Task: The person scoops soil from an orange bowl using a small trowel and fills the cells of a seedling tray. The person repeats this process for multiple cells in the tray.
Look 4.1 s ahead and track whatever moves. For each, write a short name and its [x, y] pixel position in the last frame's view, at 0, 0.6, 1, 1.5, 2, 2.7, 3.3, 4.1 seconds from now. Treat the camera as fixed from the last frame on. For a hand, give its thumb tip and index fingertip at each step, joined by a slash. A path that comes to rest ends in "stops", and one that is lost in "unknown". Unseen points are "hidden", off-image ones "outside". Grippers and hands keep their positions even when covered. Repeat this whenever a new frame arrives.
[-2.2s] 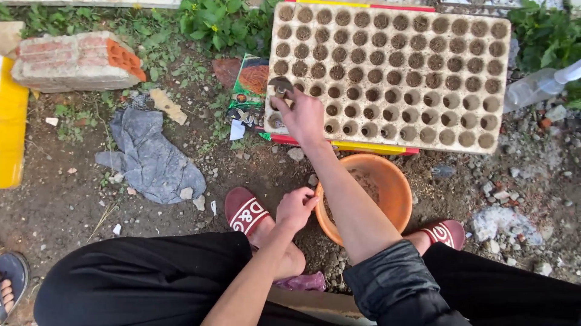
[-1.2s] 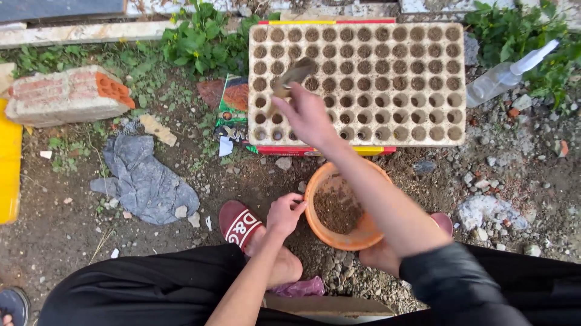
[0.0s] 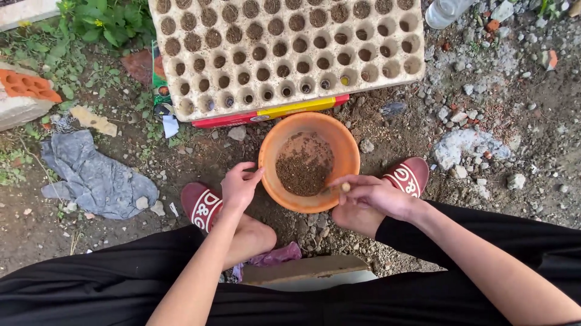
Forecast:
small trowel with wooden handle: [337, 188] [342, 154] [336, 153] [335, 159] [320, 161] [321, 170] [331, 157] [329, 166]
left hand: [265, 169]/[256, 166] [268, 167]/[264, 167] [271, 168]/[269, 167] [278, 171]/[274, 167] [264, 171]/[261, 169] [260, 169]/[254, 160] [264, 173]/[258, 165] [264, 170]/[259, 161]
right hand: [345, 194]/[327, 185] [343, 159]/[348, 149] [340, 158]/[339, 148] [335, 155]/[341, 160] [336, 160]/[332, 156] [322, 167]/[333, 171] [334, 161]/[335, 152] [325, 163]/[340, 168]

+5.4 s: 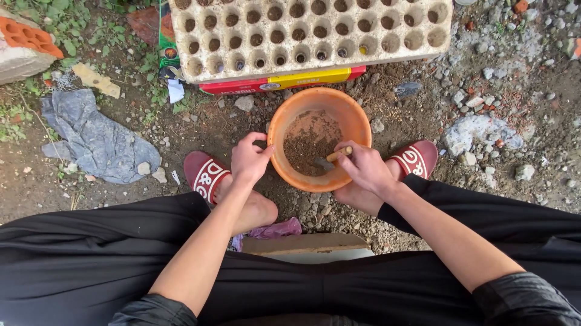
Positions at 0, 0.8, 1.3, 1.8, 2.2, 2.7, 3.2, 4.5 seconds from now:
left hand: [276, 148]/[270, 139] [278, 146]/[270, 139] [275, 150]/[269, 141] [275, 150]/[268, 143] [274, 150]/[267, 141] [274, 148]/[268, 145] [283, 145]/[280, 146] [274, 147]/[269, 146]
right hand: [339, 155]/[336, 149] [342, 153]/[334, 150] [345, 152]/[337, 150] [342, 155]/[334, 152] [345, 153]/[337, 152] [342, 145]/[343, 155] [348, 144]/[338, 147] [332, 163]/[326, 157]

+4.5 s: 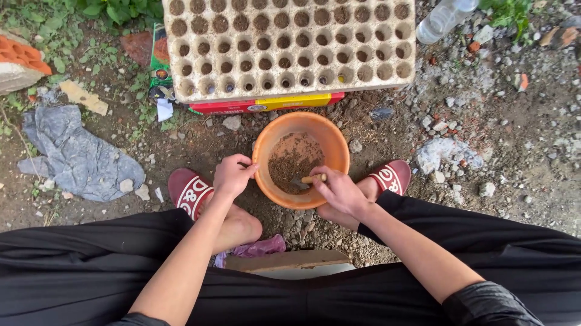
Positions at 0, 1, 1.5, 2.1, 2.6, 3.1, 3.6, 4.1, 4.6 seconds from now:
white foam seedling tray: [290, 43] [290, 43] [290, 43] [294, 9] [296, 22] [285, 13] stops
left hand: [259, 166]/[255, 164] [254, 137]/[234, 134] [236, 128]/[215, 129] [190, 83]/[181, 85] [203, 102]/[195, 95] [239, 154]/[216, 151] [257, 179]/[253, 178] [258, 178]/[253, 175] [258, 177]/[255, 174]
right hand: [314, 180]/[308, 175] [319, 173]/[314, 170] [315, 171]/[310, 168] [319, 170]/[315, 171] [321, 172]/[317, 174] [317, 174]/[315, 171] [315, 179]/[308, 175] [316, 177]/[309, 174] [340, 162]/[330, 165]

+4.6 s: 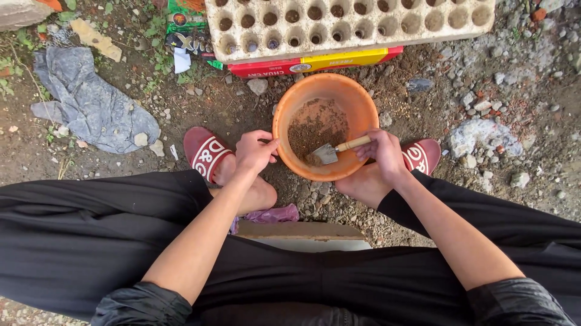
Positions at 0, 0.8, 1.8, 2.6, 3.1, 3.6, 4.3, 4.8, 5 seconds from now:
small trowel with wooden handle: [340, 149] [291, 35] [215, 19] [243, 23] outside [224, 16] [224, 30] [217, 23] [221, 16]
left hand: [281, 143]/[277, 139] [226, 76]/[206, 47] [218, 81]/[203, 48] [205, 77]/[179, 76] [226, 82]/[203, 64] [225, 80]/[209, 58] [230, 87]/[211, 57] stops
right hand: [371, 134]/[358, 137] [335, 17]/[320, 22] [222, 4]/[229, 4] outside/[268, 5] [256, 45]/[251, 17] [214, 35]/[231, 32] [216, 49]/[236, 60] [205, 41]/[229, 45] [212, 33]/[230, 42]

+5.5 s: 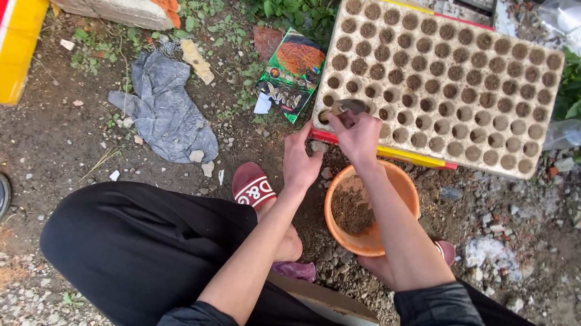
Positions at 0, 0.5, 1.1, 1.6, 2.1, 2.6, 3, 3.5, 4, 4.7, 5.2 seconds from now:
small trowel with wooden handle: [341, 109] [344, 111] [342, 112] [412, 227] [409, 238] [420, 228] [385, 229] [406, 229] [395, 225] stops
left hand: [323, 153]/[313, 123] [323, 155]/[314, 122] [321, 155]/[313, 123] [339, 179]/[325, 168] [347, 202]/[338, 191] [340, 201]/[335, 194] [339, 203]/[336, 195] [340, 205]/[335, 197] [339, 206]/[334, 198] [339, 205]/[331, 192] [343, 201]/[332, 192]
right hand: [325, 116]/[338, 135] [328, 120]/[347, 132] [328, 121]/[347, 137] [407, 241]/[405, 241] [409, 244]/[407, 232] [405, 228]/[409, 219] [380, 226]/[376, 224] [401, 232]/[403, 225] [391, 233]/[394, 225] [397, 228]/[394, 222] [399, 220]/[401, 229]

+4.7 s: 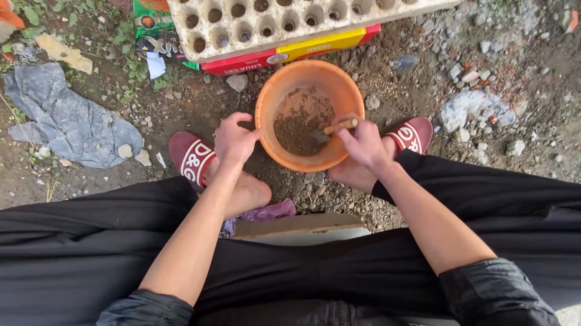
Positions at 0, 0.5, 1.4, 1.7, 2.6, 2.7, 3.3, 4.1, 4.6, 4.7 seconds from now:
small trowel with wooden handle: [330, 130] [326, 126] [321, 135] [342, 118] [333, 130] [330, 130] [326, 138] [332, 136] [332, 121] [330, 121]
left hand: [264, 131]/[253, 121] [263, 125]/[253, 122] [261, 130]/[261, 133] [262, 132]/[258, 126] [261, 132]/[259, 129] [262, 131]/[259, 129] [262, 131]/[259, 130] [264, 129]/[253, 124] [259, 125]/[257, 124] [260, 126]/[259, 125]
right hand: [334, 127]/[330, 122] [327, 118]/[337, 126] [325, 123]/[326, 129] [345, 113]/[348, 111] [342, 120]/[347, 128] [338, 120]/[341, 134] [333, 128]/[330, 128] [350, 118]/[344, 132] [341, 118]/[343, 124] [341, 117]/[342, 123]

